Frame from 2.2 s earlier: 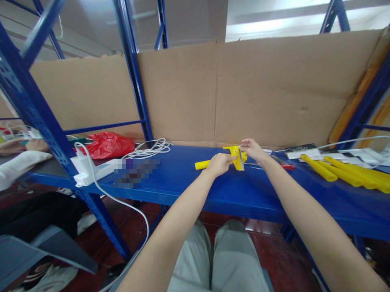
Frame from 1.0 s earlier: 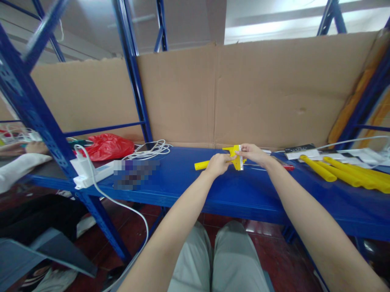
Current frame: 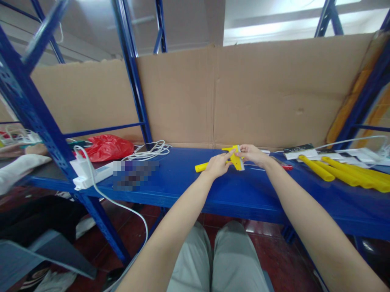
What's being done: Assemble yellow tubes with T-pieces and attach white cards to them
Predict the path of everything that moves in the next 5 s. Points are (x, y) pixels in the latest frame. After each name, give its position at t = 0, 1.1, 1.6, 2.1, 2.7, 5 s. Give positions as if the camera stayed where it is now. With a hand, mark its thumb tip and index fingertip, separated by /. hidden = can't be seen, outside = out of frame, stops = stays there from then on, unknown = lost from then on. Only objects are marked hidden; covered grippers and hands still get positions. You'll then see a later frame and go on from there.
yellow T-head scraper with tube handle: (221, 163) (209, 154) (216, 169) stops
left hand: (230, 163)/(235, 151) (211, 141)/(212, 142) (222, 160)/(223, 157) (223, 162)/(224, 160) (223, 162)/(224, 160) (228, 159)/(228, 156)
right hand: (232, 155)/(234, 154) (271, 158)/(272, 158) unknown

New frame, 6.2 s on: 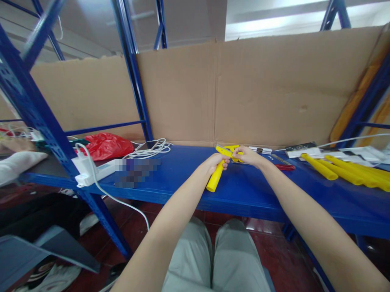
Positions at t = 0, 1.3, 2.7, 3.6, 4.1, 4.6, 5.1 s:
red-handled screwdriver: (273, 166) (273, 166) (257, 164) stops
left hand: (229, 159)/(230, 156) (225, 156)/(226, 153) (221, 161)/(223, 160) stops
right hand: (233, 156)/(234, 158) (234, 149)/(236, 148) (263, 166)/(265, 166) (261, 164)/(262, 164) stops

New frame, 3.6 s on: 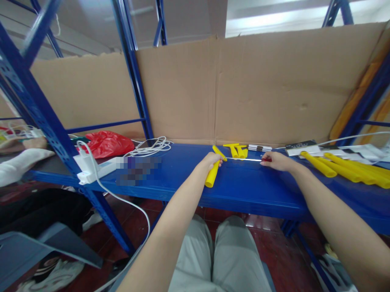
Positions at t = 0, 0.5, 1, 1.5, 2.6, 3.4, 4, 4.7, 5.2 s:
left hand: (222, 160)/(224, 158) (223, 160)/(225, 159) (222, 160)/(224, 159) (223, 160)/(224, 159) (222, 160)/(223, 160) (217, 159)/(217, 161) stops
right hand: (261, 162)/(262, 162) (260, 161)/(262, 163) (260, 161)/(262, 162) (260, 162)/(261, 162) (258, 157)/(260, 157) (253, 164)/(255, 161) (255, 160)/(256, 160) (254, 164)/(257, 161) (254, 164)/(259, 163)

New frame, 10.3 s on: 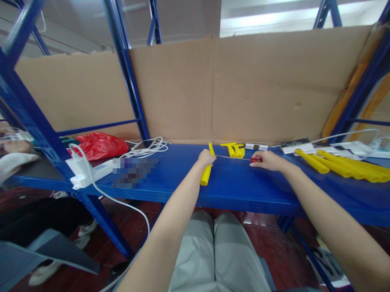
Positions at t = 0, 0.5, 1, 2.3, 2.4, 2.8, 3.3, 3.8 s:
yellow T-head scraper with tube handle: (208, 165) (208, 165) (209, 164) (209, 164) (209, 164) (210, 161) (218, 159) (223, 158)
red-handled screwdriver: (244, 160) (244, 159) (244, 160) (245, 161) (245, 160) (250, 161) (253, 162) (258, 162)
left hand: (214, 160)/(213, 160) (214, 159)/(213, 159) (215, 159)/(213, 160) (215, 159)/(214, 160) (215, 158)/(215, 159) (216, 154)/(217, 153) (222, 157)/(233, 149) (226, 158)/(239, 151)
right hand: (250, 163)/(253, 162) (250, 161)/(252, 163) (249, 165)/(252, 163) (249, 162)/(253, 165) (250, 162)/(254, 165) (255, 164)/(258, 165) (257, 165)/(260, 166) (242, 156)/(243, 159)

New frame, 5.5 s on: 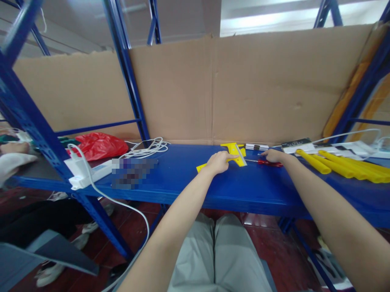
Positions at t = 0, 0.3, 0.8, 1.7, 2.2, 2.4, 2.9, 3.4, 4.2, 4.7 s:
left hand: (225, 161)/(237, 156) (225, 162)/(237, 157) (225, 161)/(237, 156) (222, 158)/(232, 150) (222, 158)/(233, 150) (222, 158)/(233, 150) (225, 158)/(234, 151) (226, 160)/(238, 154) (231, 155)/(227, 140) (233, 158)/(230, 145)

